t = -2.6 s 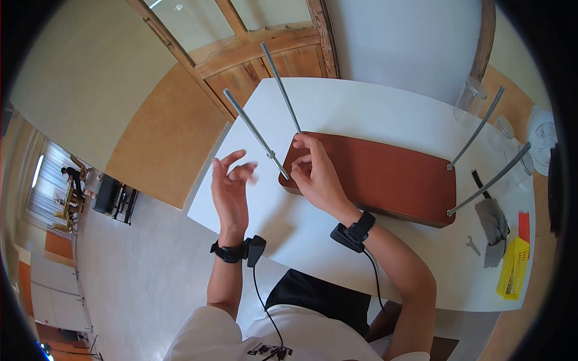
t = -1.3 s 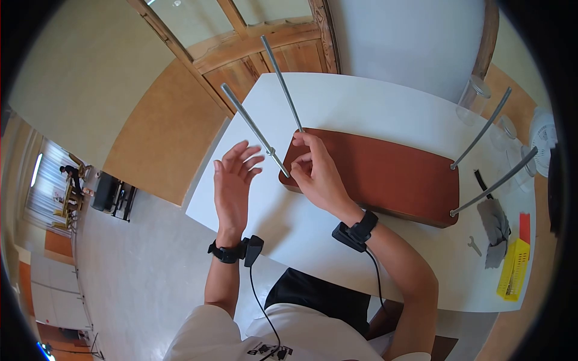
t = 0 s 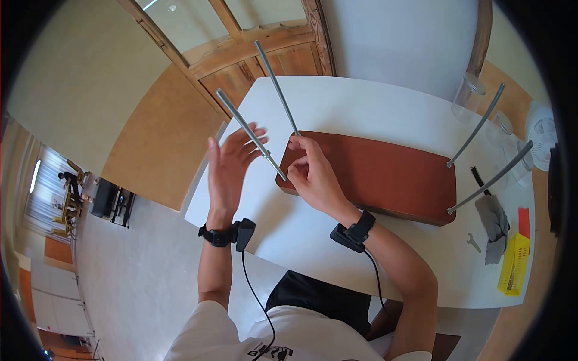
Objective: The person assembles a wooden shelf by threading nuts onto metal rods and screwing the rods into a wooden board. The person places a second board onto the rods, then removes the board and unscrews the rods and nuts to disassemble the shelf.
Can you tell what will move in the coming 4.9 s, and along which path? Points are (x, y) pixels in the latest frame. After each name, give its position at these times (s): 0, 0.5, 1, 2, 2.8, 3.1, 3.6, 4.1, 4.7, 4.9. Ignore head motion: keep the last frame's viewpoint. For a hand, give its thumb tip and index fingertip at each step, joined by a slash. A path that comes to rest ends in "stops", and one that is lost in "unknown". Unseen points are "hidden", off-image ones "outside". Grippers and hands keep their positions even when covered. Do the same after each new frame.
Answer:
silver metal nut: (266, 153) (265, 153) (266, 152) (262, 149) (270, 150) (266, 149) (261, 148) (261, 146) (250, 147) (248, 148)
left hand: (203, 137)/(253, 131) (211, 104)/(255, 120) (239, 78)/(266, 114) (191, 114)/(224, 141) (222, 132)/(249, 119) (198, 156)/(225, 147) (194, 163)/(226, 150) (187, 177)/(224, 171) (181, 172)/(222, 162) (204, 157)/(235, 137)
right hand: (292, 171)/(294, 140) (289, 170)/(291, 140) (287, 168)/(287, 139) (287, 168)/(287, 140) (297, 174)/(299, 150) (298, 175)/(298, 151) (292, 175)/(292, 150) (286, 174)/(282, 148) stops

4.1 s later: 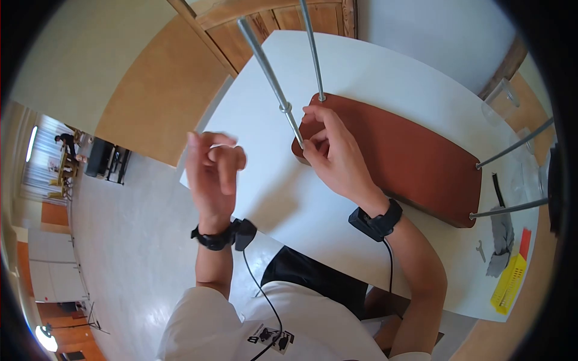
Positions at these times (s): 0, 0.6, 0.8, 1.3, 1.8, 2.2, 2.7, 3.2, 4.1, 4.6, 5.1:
silver metal nut: (285, 107) (274, 107) (270, 109) (271, 110) (273, 107) (275, 104) (277, 102) (279, 102) (278, 98) stops
left hand: (181, 142)/(233, 136) (174, 137)/(230, 123) (206, 118)/(251, 91) (200, 109)/(262, 83) (204, 107)/(259, 78) (203, 97)/(247, 71) (193, 96)/(254, 67) (211, 97)/(272, 73) (194, 117)/(236, 80) (191, 115)/(237, 78) (202, 104)/(253, 70)

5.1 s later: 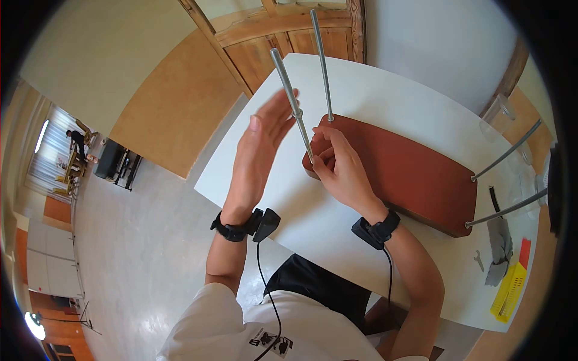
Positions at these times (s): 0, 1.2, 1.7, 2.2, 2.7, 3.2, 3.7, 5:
silver metal nut: (297, 113) (298, 110) (298, 111) (296, 110) (295, 107) (294, 106) (270, 102) (292, 106)
left hand: (240, 113)/(279, 91) (213, 125)/(255, 112) (229, 123)/(276, 97) (222, 123)/(278, 99) (210, 120)/(257, 104) (213, 119)/(250, 108) (194, 127)/(231, 117) (243, 122)/(277, 94)
right hand: (316, 160)/(318, 132) (317, 161)/(319, 134) (319, 161)/(319, 134) (317, 160)/(317, 134) (317, 161)/(317, 135) (315, 159)/(320, 135) (326, 164)/(326, 141) (322, 163)/(322, 141)

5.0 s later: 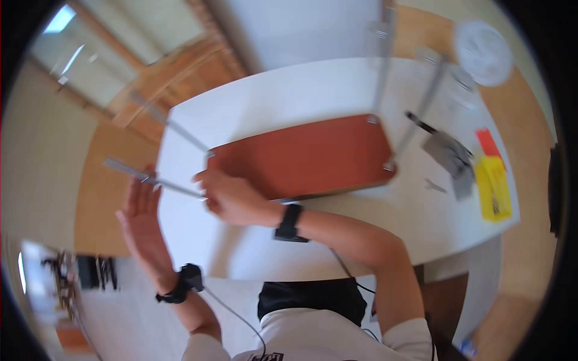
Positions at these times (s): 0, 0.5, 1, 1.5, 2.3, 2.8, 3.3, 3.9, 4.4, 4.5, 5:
silver metal nut: (144, 178) (137, 175) (141, 171) (138, 172) (136, 174) (134, 173) (137, 172) (136, 170) (140, 167) (135, 170) (134, 170)
left hand: (114, 211)/(134, 173) (113, 217)/(122, 176) (109, 225)/(126, 193) (104, 224)/(121, 189) (97, 195)/(123, 155) (91, 197)/(113, 159) (94, 207)/(115, 170) (92, 224)/(114, 196) (97, 207)/(116, 187) (95, 195)/(118, 166) (99, 195)/(122, 161)

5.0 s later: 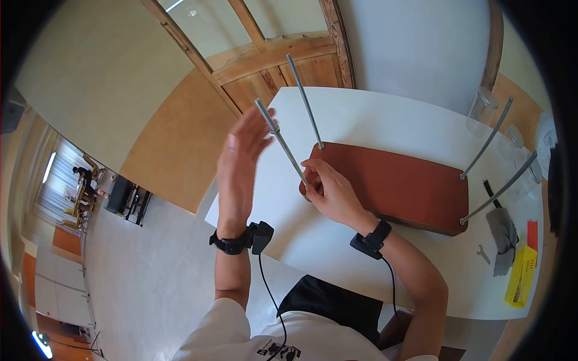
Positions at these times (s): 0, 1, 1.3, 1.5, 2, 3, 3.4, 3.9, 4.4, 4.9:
silver metal nut: (274, 129) (272, 127) (272, 126) (270, 126) (269, 124) (270, 123) (269, 121) stops
left hand: (226, 135)/(257, 114) (219, 137)/(258, 112) (195, 152)/(229, 125) (210, 133)/(252, 106) (204, 137)/(250, 108) (216, 133)/(255, 109) (216, 131)/(243, 106) (200, 138)/(229, 109) (201, 140)/(235, 108) (194, 147)/(232, 113)

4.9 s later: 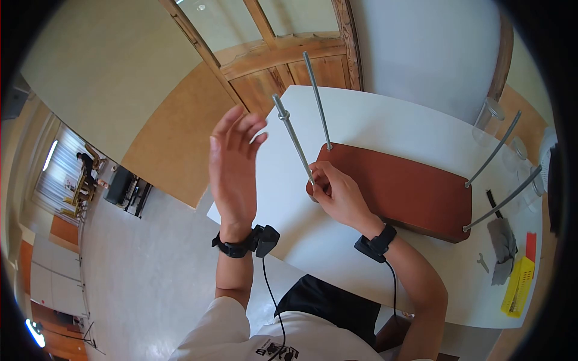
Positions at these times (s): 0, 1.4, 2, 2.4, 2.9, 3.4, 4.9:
silver metal nut: (284, 115) (282, 111) (282, 109) (280, 108) (280, 107) (279, 106) (276, 100)
left hand: (207, 140)/(246, 108) (198, 143)/(239, 114) (195, 135)/(239, 109) (204, 122)/(248, 99) (208, 120)/(253, 94) (207, 121)/(243, 99) (216, 88)/(269, 65)

